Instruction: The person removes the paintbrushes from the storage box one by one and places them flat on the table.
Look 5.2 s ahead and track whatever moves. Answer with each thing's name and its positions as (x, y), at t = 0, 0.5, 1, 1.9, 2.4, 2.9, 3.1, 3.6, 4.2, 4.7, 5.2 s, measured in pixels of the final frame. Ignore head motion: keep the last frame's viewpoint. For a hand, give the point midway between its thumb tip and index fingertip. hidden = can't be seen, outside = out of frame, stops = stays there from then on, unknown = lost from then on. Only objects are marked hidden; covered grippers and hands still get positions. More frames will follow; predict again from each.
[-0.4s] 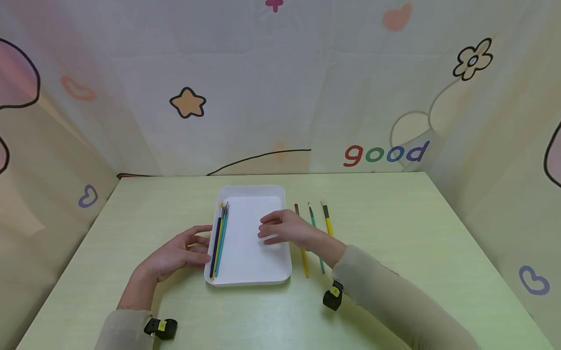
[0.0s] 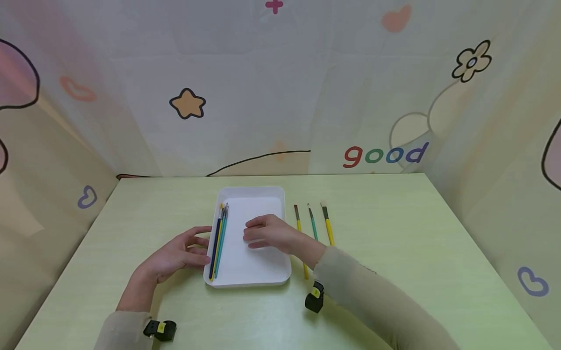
thin teal paintbrush: (222, 241) (222, 241) (222, 241) (219, 244) (219, 245) (219, 244) (219, 244) (225, 244) (236, 244) (244, 241) (253, 239)
right hand: (251, 228) (234, 228) (234, 226) (226, 232) (225, 234) (225, 234) (226, 233) (231, 231) (241, 229) (248, 227) (257, 225)

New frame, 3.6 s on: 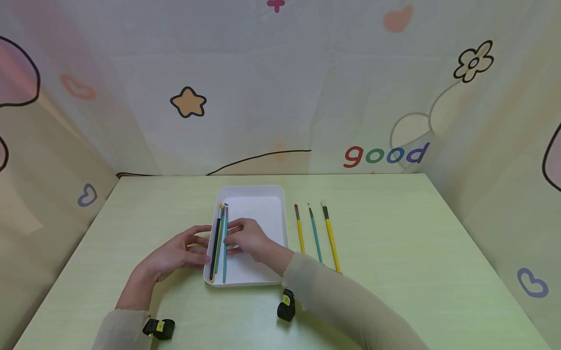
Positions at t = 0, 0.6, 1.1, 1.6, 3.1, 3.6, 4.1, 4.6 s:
thin teal paintbrush: (225, 243) (236, 243) (244, 241) (254, 238) (309, 228) (326, 229) (340, 232) (347, 235)
right hand: (232, 230) (241, 228) (249, 227) (257, 224) (309, 213) (325, 215) (336, 218) (342, 223)

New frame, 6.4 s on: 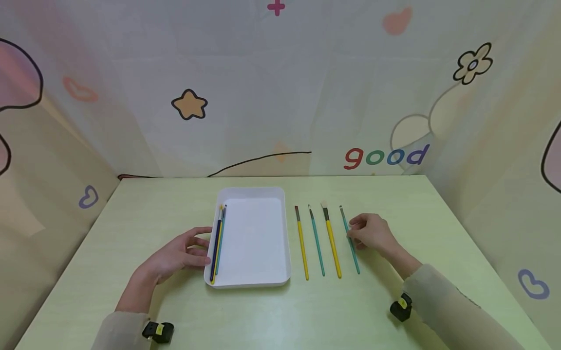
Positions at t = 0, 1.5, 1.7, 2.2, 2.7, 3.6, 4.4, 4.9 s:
right hand: (346, 224) (292, 213) (286, 213) (270, 219) (254, 228) (233, 234) (229, 232) (226, 234)

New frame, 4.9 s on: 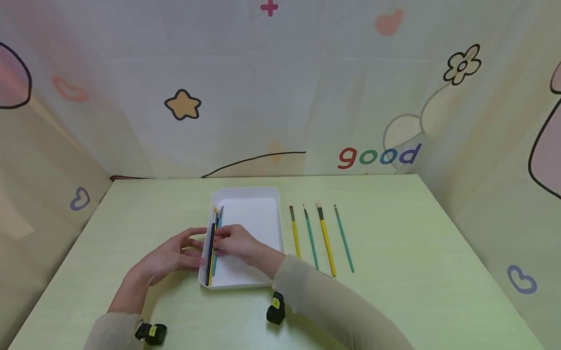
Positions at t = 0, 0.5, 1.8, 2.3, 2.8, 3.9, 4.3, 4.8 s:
dark navy paintbrush: (211, 246) (210, 245) (229, 244) (240, 241) (256, 237) (307, 230) (328, 233) (343, 233)
right hand: (221, 235) (218, 235) (233, 230) (244, 228) (257, 223) (306, 216) (324, 219) (339, 220)

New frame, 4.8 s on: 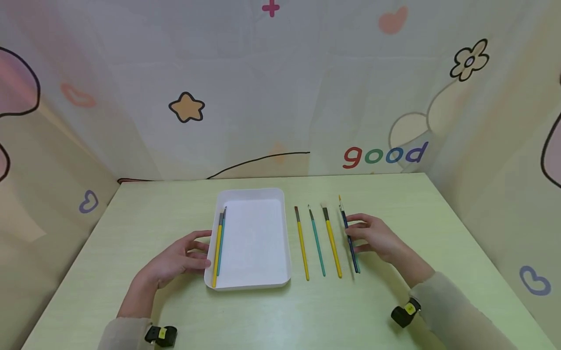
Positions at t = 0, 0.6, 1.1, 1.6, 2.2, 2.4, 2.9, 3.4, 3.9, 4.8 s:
dark navy paintbrush: (348, 233) (358, 234) (363, 235) (366, 236) stops
right hand: (344, 220) (352, 222) (358, 224) (360, 226) (361, 227) (361, 227) (359, 220) (341, 213) (322, 214) (274, 214)

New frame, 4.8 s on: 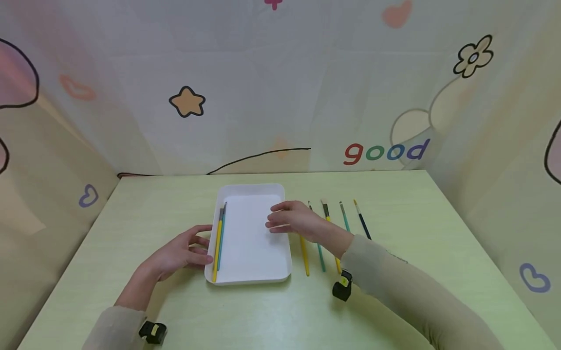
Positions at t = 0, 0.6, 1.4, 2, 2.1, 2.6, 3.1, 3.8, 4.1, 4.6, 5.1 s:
yellow paintbrush with gray tip: (217, 243) (217, 243) (217, 243) (216, 242) (217, 243) (220, 242) (232, 238) (258, 233) (271, 231) (292, 229) (309, 230)
right hand: (275, 210) (247, 225) (229, 226) (224, 229) (223, 230) (226, 229) (237, 222) (260, 216) (272, 215) (291, 212) (307, 213)

